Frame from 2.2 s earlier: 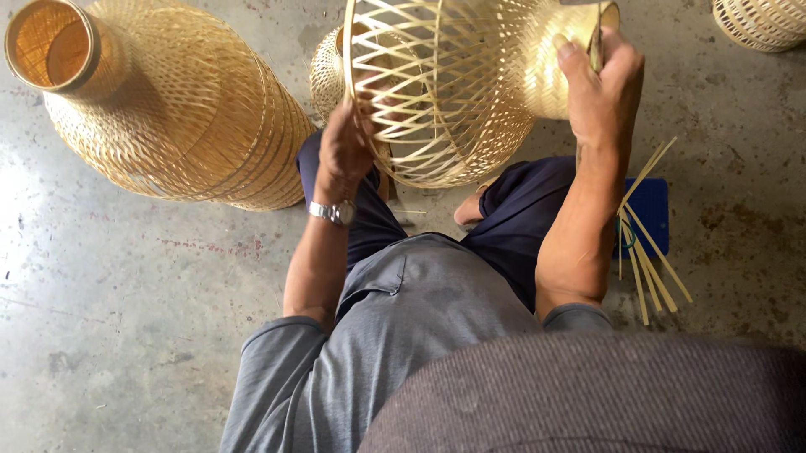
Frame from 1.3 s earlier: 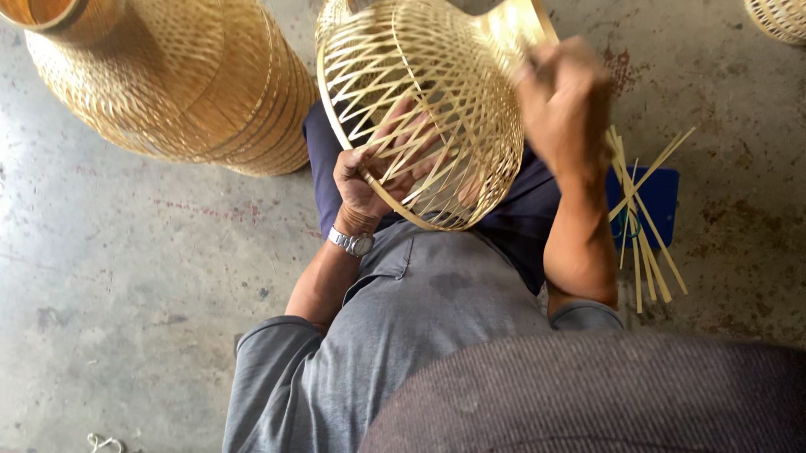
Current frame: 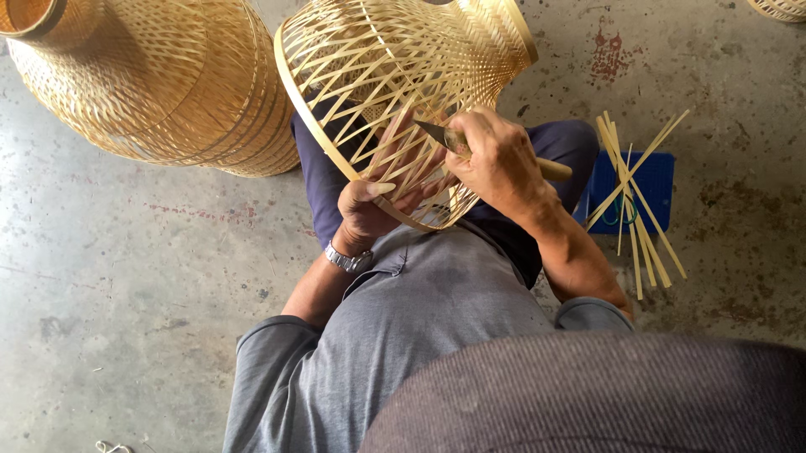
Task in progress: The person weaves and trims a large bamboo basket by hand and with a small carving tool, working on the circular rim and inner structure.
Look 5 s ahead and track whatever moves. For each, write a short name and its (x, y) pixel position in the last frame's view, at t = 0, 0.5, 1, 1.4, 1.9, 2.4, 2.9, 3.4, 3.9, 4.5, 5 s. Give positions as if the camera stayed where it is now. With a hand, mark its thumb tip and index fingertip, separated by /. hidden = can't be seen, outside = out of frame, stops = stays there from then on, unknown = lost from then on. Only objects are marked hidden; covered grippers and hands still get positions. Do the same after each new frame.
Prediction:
wooden-handled carving knife: (474, 147) (488, 158) (469, 151) (467, 148) (465, 148) (464, 154) (467, 153) (489, 165) (476, 166) (481, 163) (465, 150)
left hand: (373, 194)/(409, 111) (370, 206)/(399, 112) (376, 209)/(405, 115) (384, 214)/(407, 116) (382, 217)/(405, 120) (377, 213)/(411, 120) (380, 206)/(412, 124) (366, 201)/(398, 110) (367, 203)/(400, 110) (374, 210)/(404, 112) (379, 217)/(406, 119)
right hand: (449, 138)/(458, 132) (449, 148)/(459, 141) (436, 147)/(445, 126) (433, 143)/(445, 132) (435, 145)/(446, 132) (436, 150)/(448, 131) (438, 148)/(447, 128) (456, 150)/(459, 142) (451, 162)/(455, 143) (440, 148)/(449, 130) (438, 149)/(446, 131)

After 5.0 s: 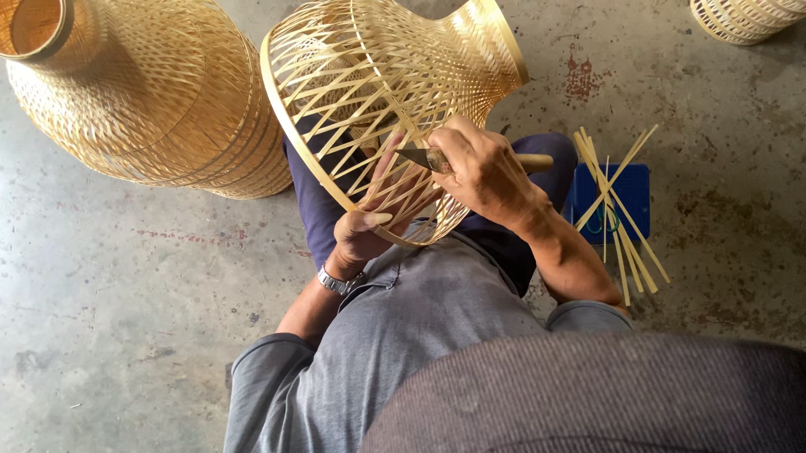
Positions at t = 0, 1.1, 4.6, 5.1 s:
open-weave bamboo basket: (388, 108) (389, 108) (474, 111) (467, 98)
left hand: (375, 226)/(399, 133) (375, 222)/(398, 133) (463, 180)/(452, 127) (455, 159)/(444, 118)
right hand: (430, 161)/(438, 143) (443, 150)/(454, 137) unknown

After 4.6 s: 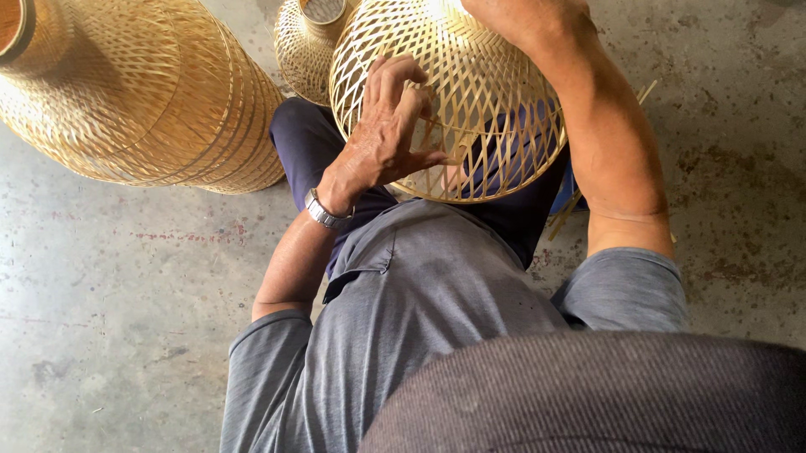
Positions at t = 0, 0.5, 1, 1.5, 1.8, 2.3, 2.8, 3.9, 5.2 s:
open-weave bamboo basket: (448, 88) (441, 75) (414, 56) (412, 31) (421, 23) (434, 29) (432, 26) (435, 23) (428, 43)
wooden-handled carving knife: hidden hidden outside (545, 39) (544, 72) (544, 96) (541, 107) (543, 123) (536, 133)
left hand: (444, 162)/(427, 107) (435, 140)/(418, 98) (303, 102)/(329, 82) (315, 106)/(330, 100) (295, 94)/(310, 66) (315, 79)/(324, 67) (311, 73)/(314, 46) (305, 106)/(319, 72) (297, 43)/(319, 40)

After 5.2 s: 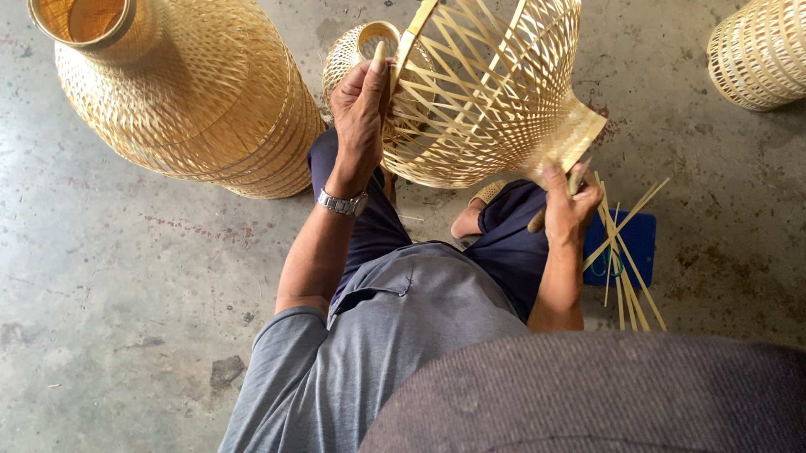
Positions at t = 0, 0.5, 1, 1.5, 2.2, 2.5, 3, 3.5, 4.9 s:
open-weave bamboo basket: (489, 91) (494, 96) (491, 108) (475, 84) (452, 67) (440, 65) (434, 62) (435, 65) (492, 73)
wooden-handled carving knife: (567, 189) (568, 200) (547, 229) (573, 192) (513, 155) (517, 160) (517, 160) (531, 157) (579, 164)
left hand: (375, 66)/(394, 68) (399, 101)/(409, 75) (431, 110)/(438, 97) (462, 117)/(462, 101) (463, 123)/(465, 102) (462, 121)/(464, 100) (460, 121)/(461, 99) (461, 120)/(461, 104) (384, 99)/(378, 68)
right hand: (551, 163)/(555, 182) (560, 172)/(569, 198) (573, 190)/(555, 194) (551, 174)/(563, 133) (468, 151)/(476, 87) (473, 154)/(481, 89) (474, 154)/(479, 91) (477, 141)/(464, 95) (556, 136)/(563, 146)

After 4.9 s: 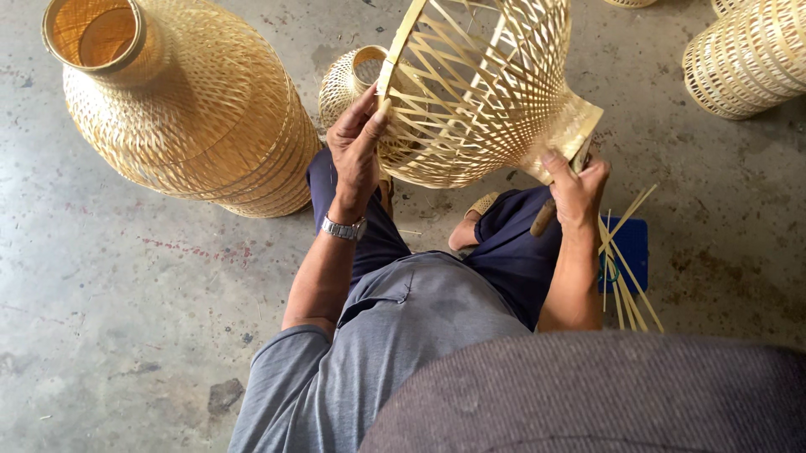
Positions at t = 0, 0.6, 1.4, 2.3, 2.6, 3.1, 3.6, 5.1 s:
open-weave bamboo basket: (484, 91) (493, 100) (489, 108) (493, 109) (491, 111) (494, 115) (480, 104) (478, 100)
wooden-handled carving knife: (569, 176) (574, 192) (561, 199) (568, 205) (563, 207) (570, 208) (517, 179) (574, 200)
left hand: (381, 116)/(374, 87) (388, 102)/(399, 90) (387, 108)/(398, 105) (397, 103)/(410, 87) (395, 104)/(406, 97) (398, 107)/(410, 93) (407, 112)/(419, 93) (358, 107)/(370, 87)
right hand: (546, 150)/(553, 159) (549, 167)/(563, 195) (537, 180)/(544, 198) (541, 187)/(555, 210) (538, 188)/(542, 189) (545, 187)/(550, 198) (483, 170)/(502, 152) (552, 179)/(560, 196)

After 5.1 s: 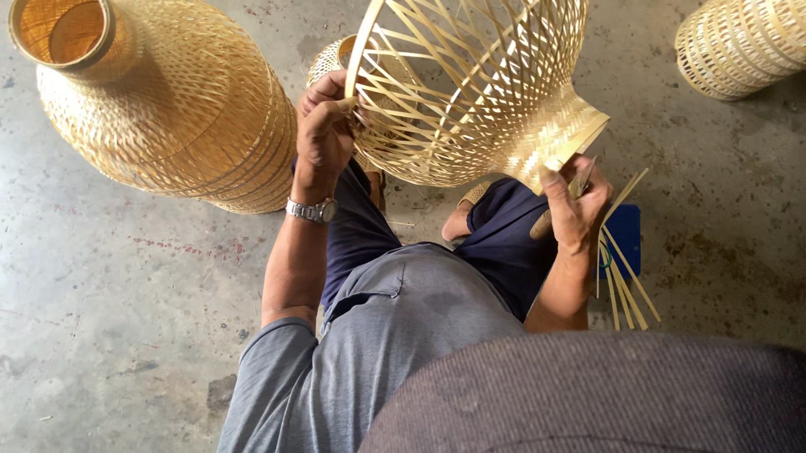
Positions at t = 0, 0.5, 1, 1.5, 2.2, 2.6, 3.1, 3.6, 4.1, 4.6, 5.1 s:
open-weave bamboo basket: (471, 88) (496, 96) (503, 103) (507, 109) (516, 111) (516, 119) (514, 125) (499, 136) (485, 139) stops
wooden-handled carving knife: (572, 189) (588, 200) (606, 200) (616, 201) (630, 202) (631, 204) (625, 207) stops
left hand: (348, 99)/(359, 78) (368, 87)/(367, 51) (383, 77)/(389, 68) (389, 80)/(392, 63) (410, 101)/(414, 73) (423, 112)/(427, 70) (425, 112)/(424, 82) (389, 128)/(408, 88) (378, 147)/(427, 121) (380, 140)/(424, 118) (382, 141)/(428, 123)
right hand: (549, 168)/(557, 185) (559, 176)/(569, 190) (572, 172)/(586, 178) (582, 171)/(593, 189) (596, 173)/(600, 179) (594, 176)/(600, 179) (589, 183)/(596, 184) (590, 180)/(596, 184) (582, 178)/(587, 182) stops

